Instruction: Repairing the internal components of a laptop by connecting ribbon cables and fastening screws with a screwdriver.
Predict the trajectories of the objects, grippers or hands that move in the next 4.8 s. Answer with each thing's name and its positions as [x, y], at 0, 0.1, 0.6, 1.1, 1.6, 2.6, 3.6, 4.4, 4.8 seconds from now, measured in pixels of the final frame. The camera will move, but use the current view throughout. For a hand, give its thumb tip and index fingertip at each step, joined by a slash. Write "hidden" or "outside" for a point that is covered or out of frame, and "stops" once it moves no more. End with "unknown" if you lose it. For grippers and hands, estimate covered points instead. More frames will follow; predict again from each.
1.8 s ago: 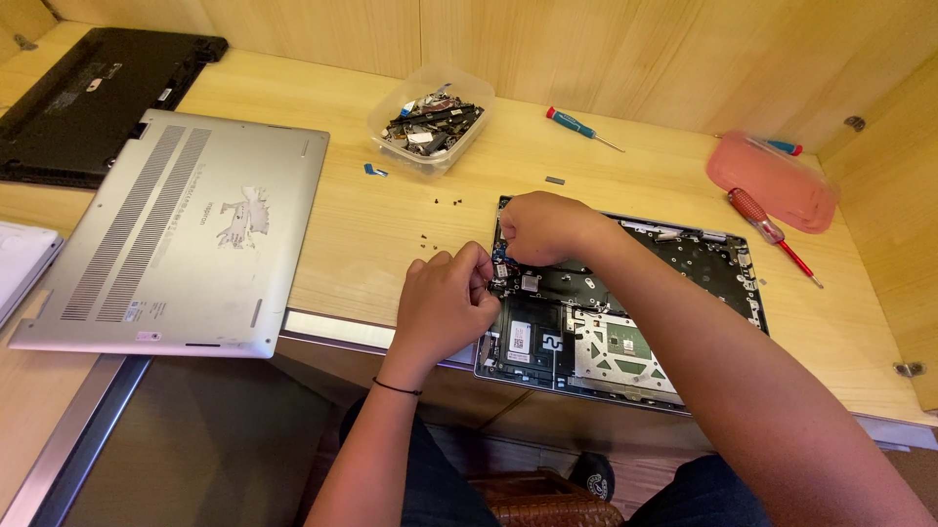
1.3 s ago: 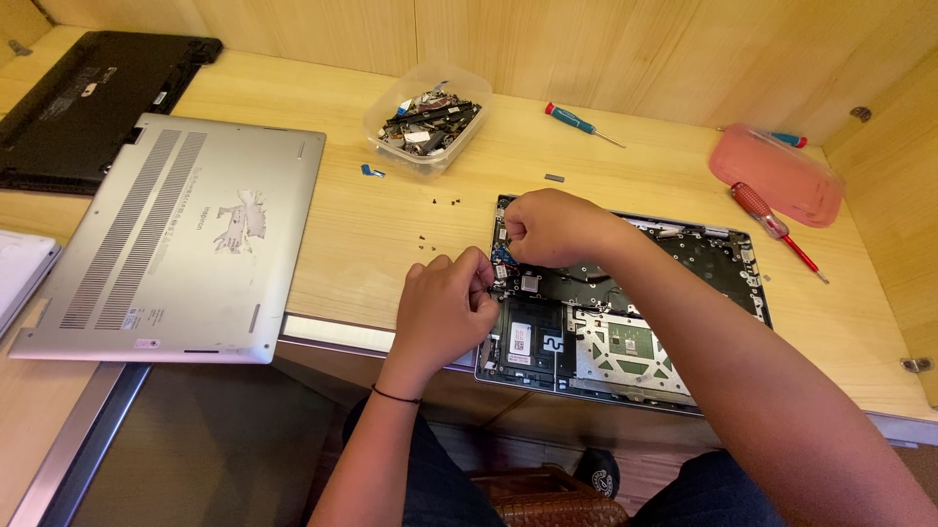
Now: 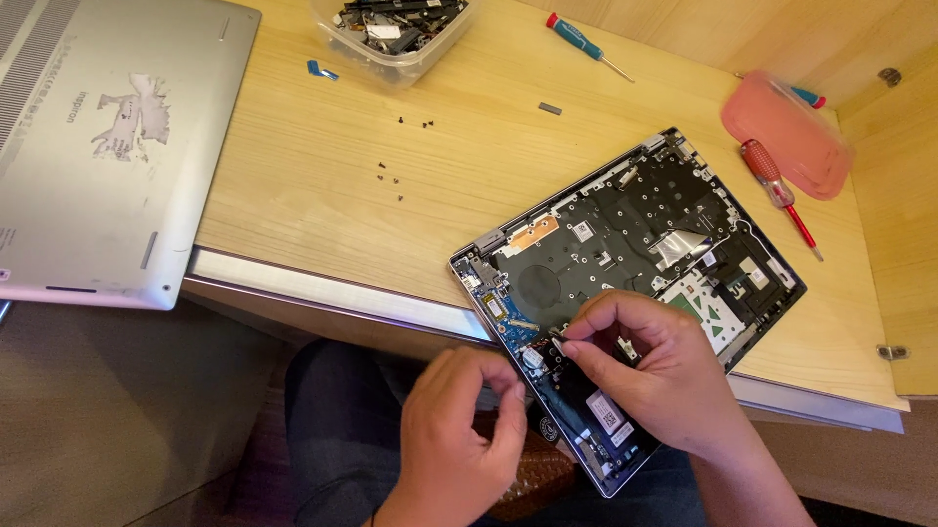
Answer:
open silver laptop with exposed internals: [627, 293] [628, 294] [628, 300] [648, 283] [657, 280] [661, 288] [672, 244] [676, 253] [686, 267]
thin black connector cable: [572, 348] [562, 329] [578, 304] hidden hidden hidden hidden hidden hidden
left hand: [513, 385]/[509, 393] [548, 429]/[529, 427] [622, 429]/[602, 435] [645, 387]/[618, 404] [658, 384]/[626, 408] [644, 376]/[620, 399] [636, 315]/[605, 352] [625, 333]/[587, 376] [625, 341]/[589, 382]
right hand: [566, 346]/[572, 344] [556, 332]/[562, 339] [559, 305]/[560, 309] [591, 248]/[585, 265] [593, 247]/[597, 264] [599, 249]/[602, 261] [611, 188]/[609, 201] [597, 210]/[601, 216] [606, 223]/[612, 229]

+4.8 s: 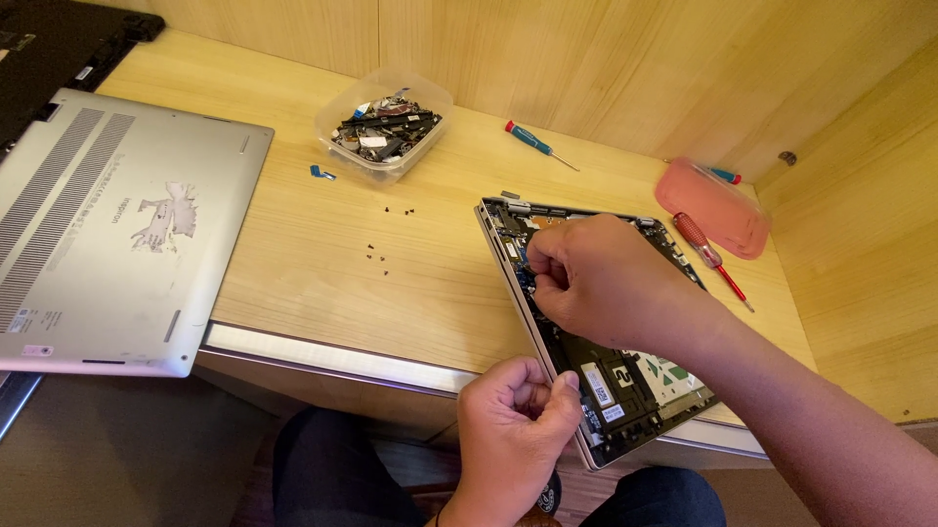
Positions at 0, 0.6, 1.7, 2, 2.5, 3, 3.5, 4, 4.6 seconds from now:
open silver laptop with exposed internals: [607, 313] [623, 327] [627, 321] [633, 327] [612, 305] [582, 291] [584, 276] [549, 333] [549, 328]
thin black connector cable: hidden hidden hidden hidden [550, 288] [528, 300] [504, 312] [480, 325] [480, 325]
left hand: [573, 378]/[544, 415] [579, 388]/[553, 426] [589, 385]/[562, 425] [585, 386]/[561, 424] [521, 354]/[508, 329] [434, 325]/[441, 281] [439, 303]/[449, 257] [413, 428]/[393, 361] [406, 419]/[417, 384]
right hand: [549, 282]/[554, 286] [531, 285]/[544, 293] [558, 284]/[562, 293] [546, 289]/[552, 294] [531, 258]/[531, 268] [624, 248]/[621, 227] [674, 241]/[664, 222] [596, 221]/[587, 219] [521, 214]/[547, 231]

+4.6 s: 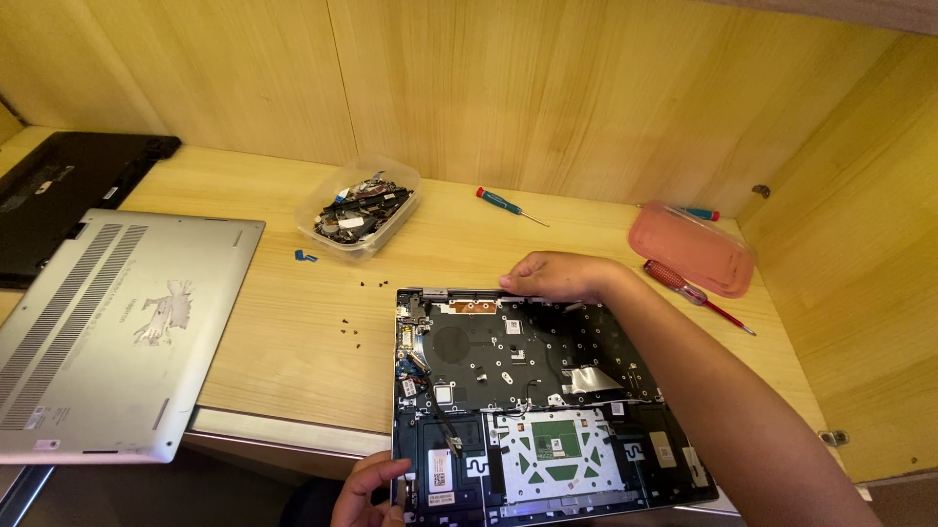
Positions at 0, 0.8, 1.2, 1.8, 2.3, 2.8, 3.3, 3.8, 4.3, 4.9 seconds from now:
open silver laptop with exposed internals: [539, 401] [721, 317] [764, 303] [592, 378] [544, 409] [532, 401] [538, 400] stops
left hand: [398, 509]/[407, 470] [664, 397]/[676, 358] [636, 314]/[592, 249] [459, 232]/[458, 233] [345, 201]/[352, 193] [266, 208]/[265, 202] [428, 253]/[443, 246] [402, 357]/[416, 352] [415, 363]/[411, 358] [415, 367]/[415, 363]
right hand: [501, 286]/[529, 301] [560, 238]/[563, 258] [564, 244]/[562, 264] [552, 250]/[558, 290] [526, 292]/[555, 309] [518, 291]/[546, 311] [526, 286]/[548, 314] stops

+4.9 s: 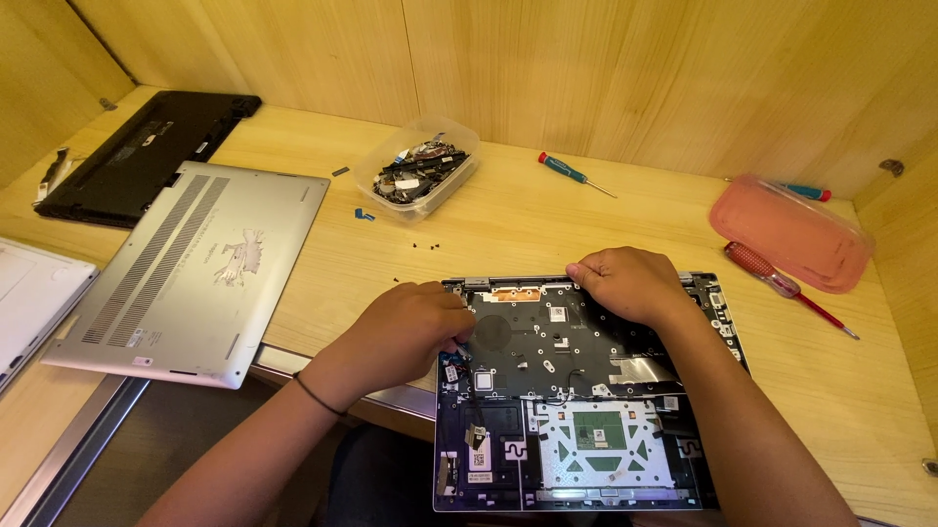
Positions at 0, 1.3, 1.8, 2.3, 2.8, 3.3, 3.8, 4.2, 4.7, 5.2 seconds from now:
open silver laptop with exposed internals: [583, 389] [587, 391] [603, 394] [603, 394] [603, 394] [603, 394] [603, 394] [603, 394] [600, 397] [596, 400]
thin black connector cable: [472, 392] [469, 392] [468, 390] [484, 396] [487, 393] [491, 396] [490, 395] [492, 394] [491, 400] [481, 400]
left hand: [454, 349]/[454, 345] [441, 368]/[461, 368] [456, 350]/[464, 351] [466, 342]/[469, 345] [465, 345]/[466, 346] [452, 350]/[462, 350] [449, 354]/[479, 355] [444, 342]/[471, 350] [458, 357]/[475, 360] [449, 356]/[459, 355]
right hand: [574, 269]/[591, 300] [587, 282]/[593, 282] [463, 436]/[475, 422] [507, 437]/[507, 432] [512, 433]/[509, 431] [515, 432]/[512, 430] [516, 432]/[511, 427] [514, 431]/[512, 426] [516, 428]/[514, 426] [508, 437]/[506, 426]

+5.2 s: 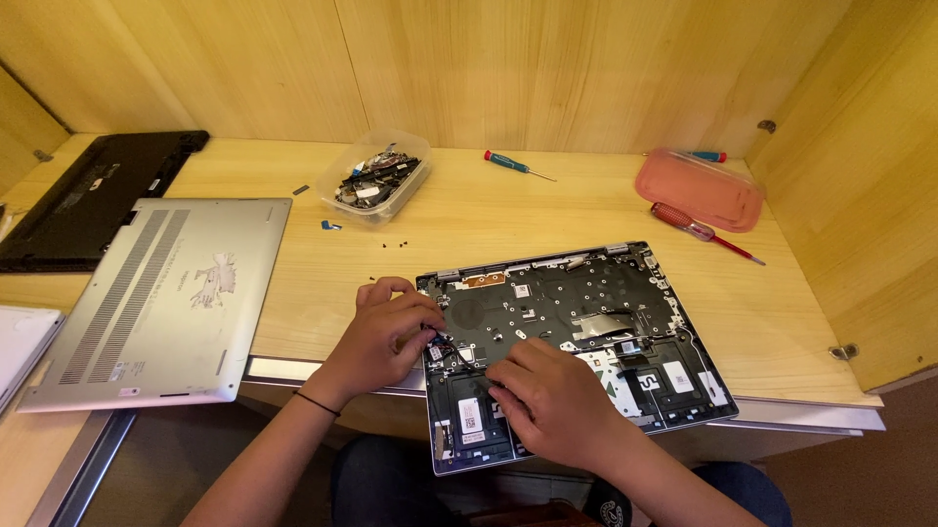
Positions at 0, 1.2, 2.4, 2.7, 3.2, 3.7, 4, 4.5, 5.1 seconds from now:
left hand: [432, 334]/[441, 331] [461, 410]/[477, 390] [476, 474]/[451, 406] [476, 474]/[444, 414] [400, 417]/[378, 378] [372, 350]/[380, 332] [371, 345]/[376, 338] [375, 342]/[379, 344] [365, 348]/[368, 341]
right hand: [494, 388]/[491, 380] [579, 396]/[568, 387] [711, 220]/[699, 193] [725, 232]/[718, 187] [710, 227]/[718, 189] [707, 226]/[719, 191] [718, 222]/[732, 189] stops

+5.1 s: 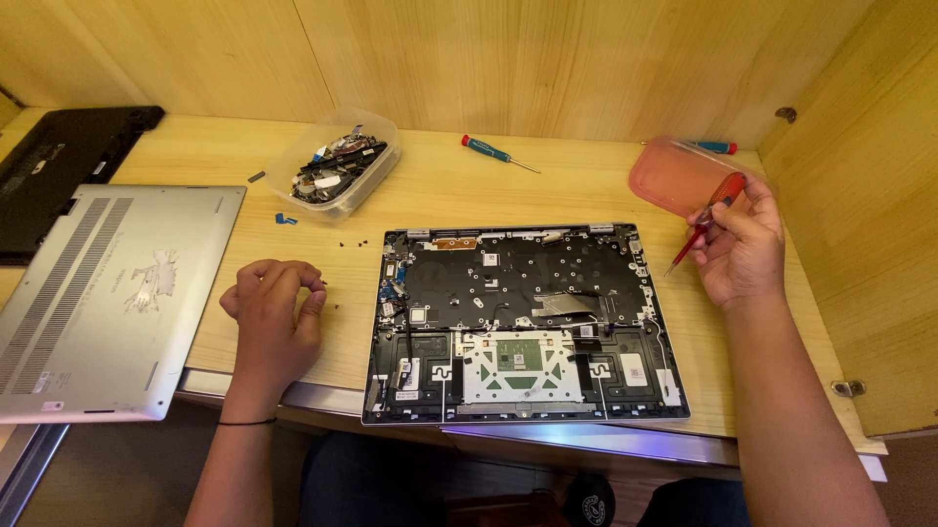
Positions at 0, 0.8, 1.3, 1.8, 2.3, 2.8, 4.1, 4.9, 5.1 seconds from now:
red screwdriver: [706, 217] [701, 221] [707, 216] [702, 217] [698, 215] [691, 220] [433, 295] [422, 209] [414, 215]
tiny black screw: [365, 242] [365, 242] [365, 242] hidden hidden hidden [408, 274] hidden hidden
left hand: [317, 297]/[320, 290] [333, 291]/[333, 289] [343, 253]/[346, 246] [353, 239]/[363, 244] [314, 216]/[310, 215] [369, 233]/[367, 236] [370, 257]/[381, 280] [372, 256]/[384, 252] [380, 269]/[397, 258]
right hand: [714, 208]/[738, 171] [711, 209]/[743, 179] [716, 207]/[751, 177] [711, 205]/[747, 171] [710, 203]/[750, 180] [706, 204]/[745, 183] [472, 310]/[524, 295] [430, 193]/[457, 154] [423, 201]/[444, 163]

